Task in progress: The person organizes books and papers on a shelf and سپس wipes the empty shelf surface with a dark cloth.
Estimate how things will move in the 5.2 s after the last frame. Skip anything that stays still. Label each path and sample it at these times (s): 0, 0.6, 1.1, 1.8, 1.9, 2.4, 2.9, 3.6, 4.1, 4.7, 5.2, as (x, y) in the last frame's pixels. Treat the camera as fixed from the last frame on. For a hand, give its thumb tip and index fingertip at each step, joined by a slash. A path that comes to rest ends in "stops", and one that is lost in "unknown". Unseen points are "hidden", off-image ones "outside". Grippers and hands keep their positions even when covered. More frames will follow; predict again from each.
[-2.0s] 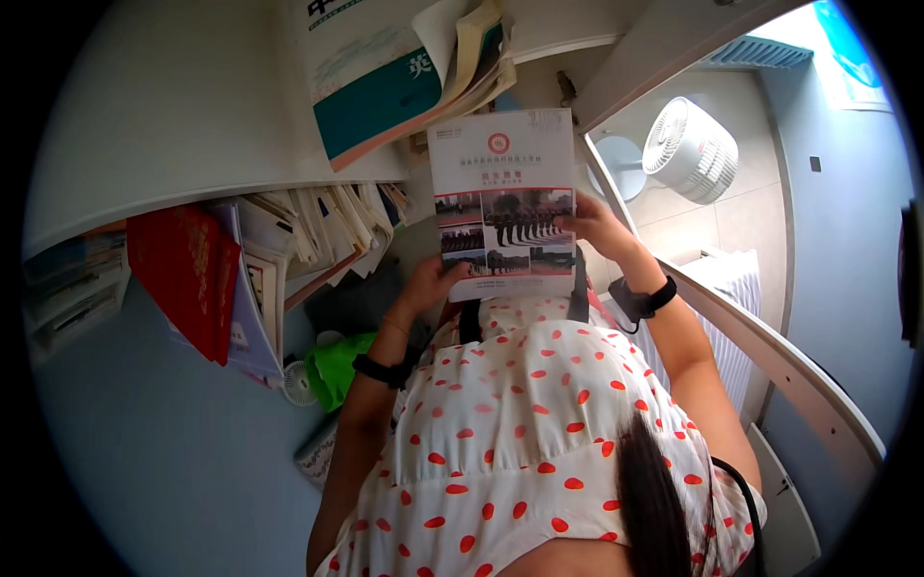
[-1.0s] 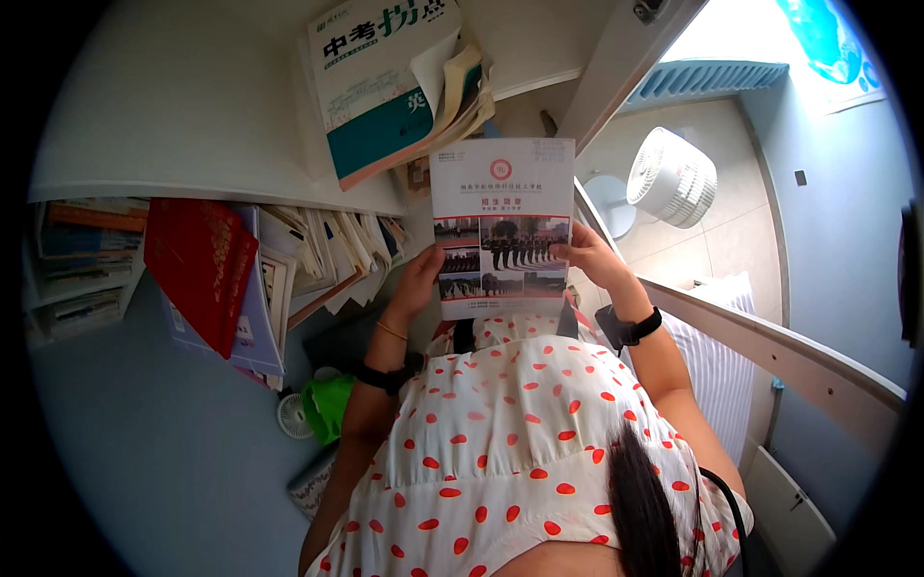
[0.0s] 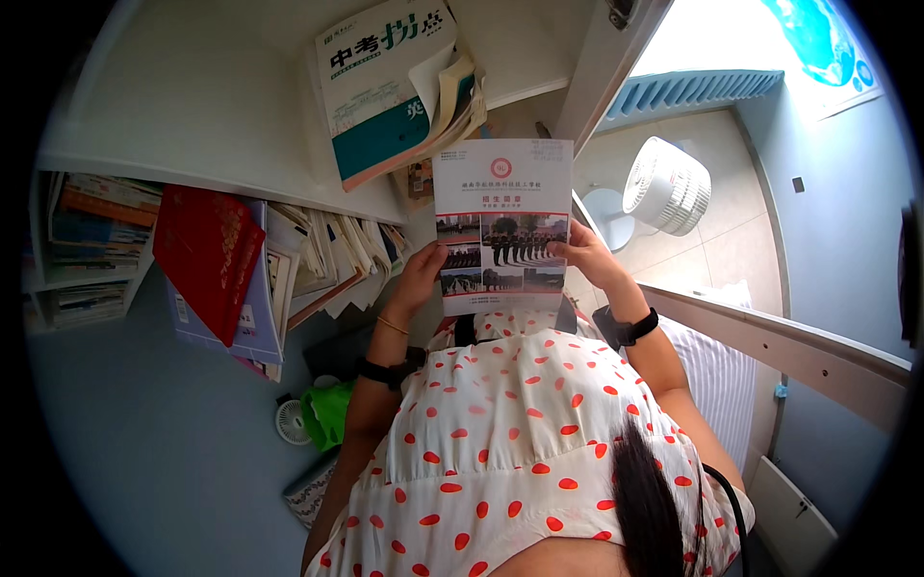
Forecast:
stack of booklets with white photo cover: (501, 226) (503, 223) (504, 222) (509, 220) (510, 219) (506, 219) (498, 218) (487, 234) (474, 216) (520, 202) (516, 217)
right hand: (550, 246)/(541, 222) (550, 244)/(543, 220) (552, 244)/(543, 220) (556, 237)/(549, 211) (557, 237)/(550, 212) (553, 234)/(546, 206) (572, 202)/(542, 200) (542, 255)/(532, 216) (540, 222)/(527, 200) (519, 258)/(539, 197) (566, 249)/(556, 212)

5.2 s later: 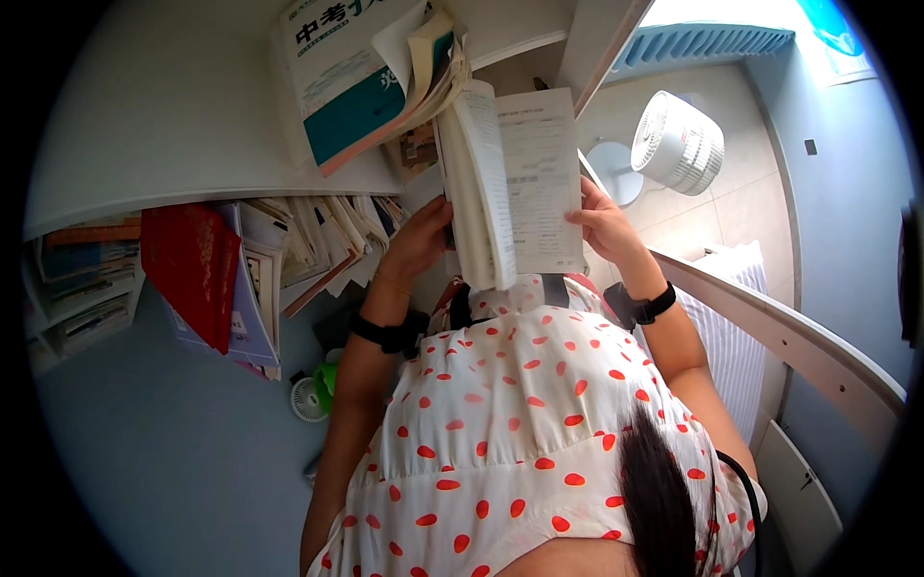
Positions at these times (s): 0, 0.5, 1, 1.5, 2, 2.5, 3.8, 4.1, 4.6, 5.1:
stack of booklets with white photo cover: (513, 185) (511, 191) (510, 196) (506, 193) (497, 194) (509, 190) (411, 159) (397, 153) stops
left hand: (448, 204)/(469, 197) (441, 216)/(465, 204) (446, 221)/(466, 214) (427, 209)/(453, 199) (414, 221)/(440, 210) (435, 209)/(457, 203) (405, 201)/(393, 172) (338, 103)/(271, 57) (438, 115)/(390, 74) (430, 118)/(387, 76)
right hand: (569, 217)/(557, 176) (571, 206)/(556, 176) (564, 207)/(556, 177) (564, 196)/(554, 171) (563, 195)/(553, 168) (564, 193)/(553, 166) (454, 173)/(433, 164) unknown

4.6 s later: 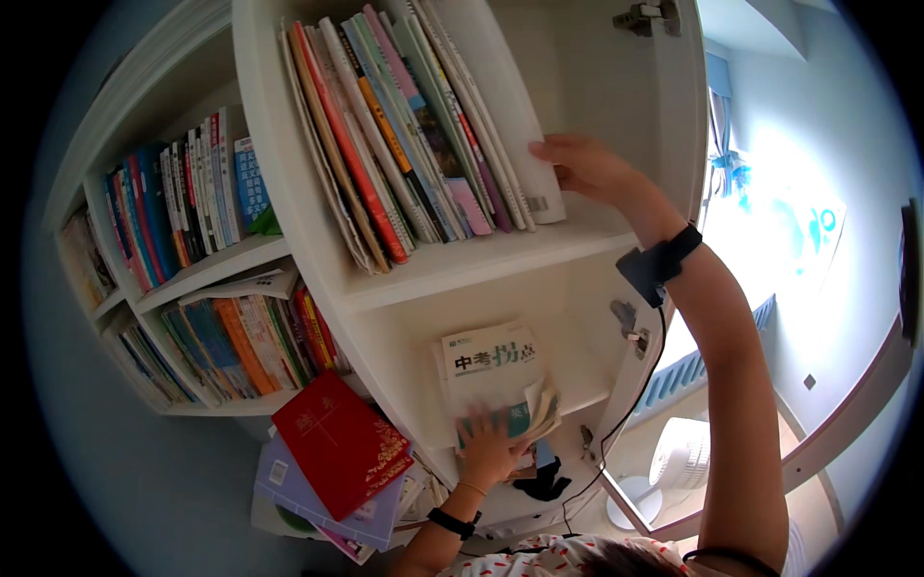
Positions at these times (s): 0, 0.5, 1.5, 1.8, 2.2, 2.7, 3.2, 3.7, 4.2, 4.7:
white math workbooks with green title: (513, 115) (499, 110) (468, 281) (472, 330) (558, 473) (567, 469) (501, 361) (501, 378) (498, 381) (497, 386)
left hand: (529, 439)/(504, 409) (523, 441)/(504, 410) (561, 397)/(530, 327) (490, 413)/(488, 390) (542, 520)/(544, 480) (519, 470)/(545, 454) (455, 401)/(461, 393) (473, 401)/(465, 391) (468, 407)/(449, 402) (550, 427)/(547, 383)
right hand: (529, 151)/(521, 150) (507, 154)/(508, 133) (553, 369)/(544, 341) (554, 460)/(542, 430) (657, 424)/(605, 432) (637, 462)/(614, 450) (532, 324)/(518, 318) (550, 387)/(539, 380) (547, 383)/(557, 374) (573, 401)/(565, 400)

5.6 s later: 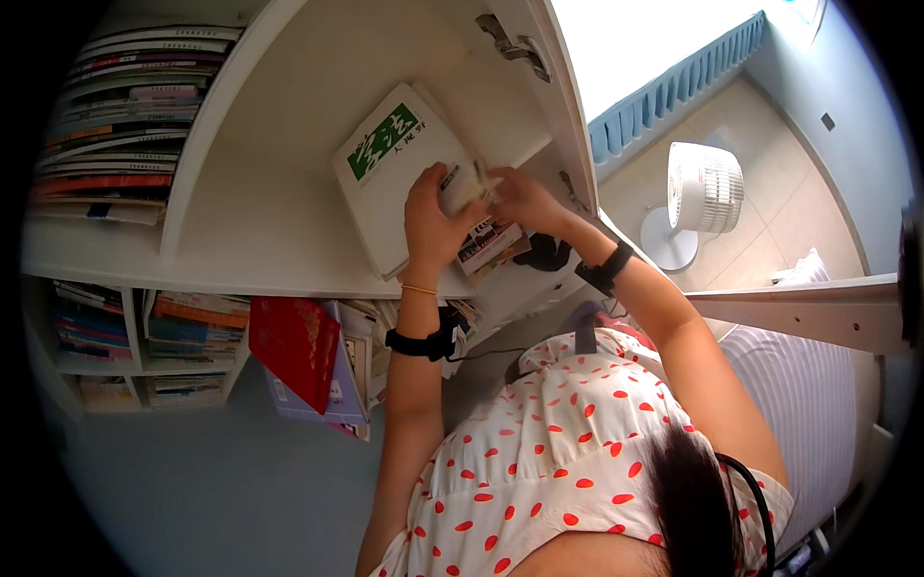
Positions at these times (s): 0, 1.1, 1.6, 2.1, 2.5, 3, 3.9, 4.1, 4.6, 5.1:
white math workbooks with green title: (404, 176) (390, 178) (390, 177) (392, 176) (392, 181) (391, 179) (403, 180) (393, 178) (363, 162) (304, 173)
white and teal English workbook: hidden (435, 171) (432, 172) (437, 177) (432, 173) (431, 174) hidden hidden (385, 167) (338, 192)
left hand: (474, 198)/(444, 167) (440, 198)/(424, 181) (442, 198)/(427, 181) (461, 198)/(419, 164) (456, 188)/(407, 162) (460, 188)/(415, 164) (482, 200)/(438, 163) (456, 189)/(420, 165) (393, 178)/(370, 171) (315, 196)/(298, 194)
right hand: (490, 209)/(490, 177) (494, 196)/(485, 185) (462, 199)/(468, 186) (483, 190)/(478, 181) (503, 192)/(489, 181) (508, 187)/(489, 182) (502, 210)/(514, 157) (501, 207)/(501, 153) (494, 186)/(487, 174) (487, 217)/(494, 211)

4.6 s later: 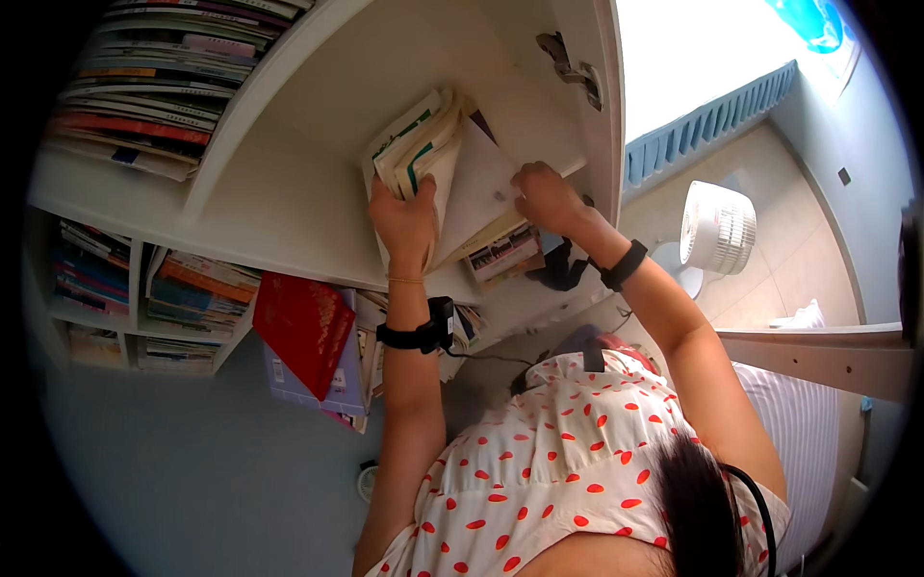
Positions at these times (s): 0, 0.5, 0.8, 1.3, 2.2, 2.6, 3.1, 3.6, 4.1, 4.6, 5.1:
white math workbooks with green title: (403, 154) (341, 155) (392, 169) (448, 172) (428, 180) (417, 184) (417, 184) hidden hidden hidden hidden
white and teal English workbook: (430, 162) (377, 178) (423, 160) hidden hidden hidden hidden hidden hidden hidden hidden
stack of white printed papers: hidden hidden hidden hidden outside outside outside (254, 191) (457, 264) (426, 158) (440, 169)
left hand: (431, 175)/(408, 164) (351, 179)/(331, 175) (427, 181)/(398, 166) (533, 213)/(503, 170) (436, 223)/(399, 207) (448, 226)/(409, 209) (402, 250)/(347, 221) (347, 275)/(315, 235) (415, 310)/(426, 259) (376, 209)/(372, 192) (443, 250)/(410, 233)
right hand: (523, 198)/(519, 185) (514, 228)/(521, 223) (503, 212)/(507, 205) (534, 186)/(530, 183) (460, 172)/(448, 134) outside outside (414, 286)/(346, 257) (580, 277)/(558, 253) (493, 159)/(486, 143) (501, 149)/(520, 131)

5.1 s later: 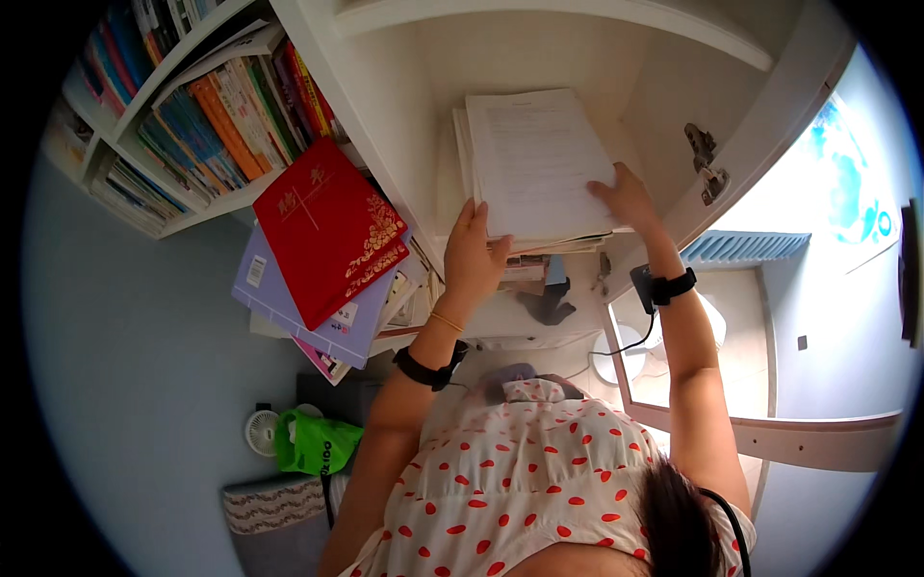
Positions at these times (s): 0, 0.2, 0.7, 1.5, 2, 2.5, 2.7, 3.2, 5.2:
maroon book: hidden hidden hidden hidden hidden hidden hidden outside (555, 273)
left hand: (506, 238)/(480, 205) (512, 243)/(482, 208) (514, 248)/(484, 216) (503, 235)/(456, 201) (505, 237)/(463, 200) (537, 234)/(512, 199) (538, 234)/(513, 199) (532, 233)/(511, 200) (510, 222)/(500, 200)
right hand: (592, 182)/(608, 176) (600, 185)/(619, 185) (598, 197)/(601, 173) (588, 210)/(588, 177) (613, 210)/(621, 170) outside outside outside (565, 267)/(557, 258)

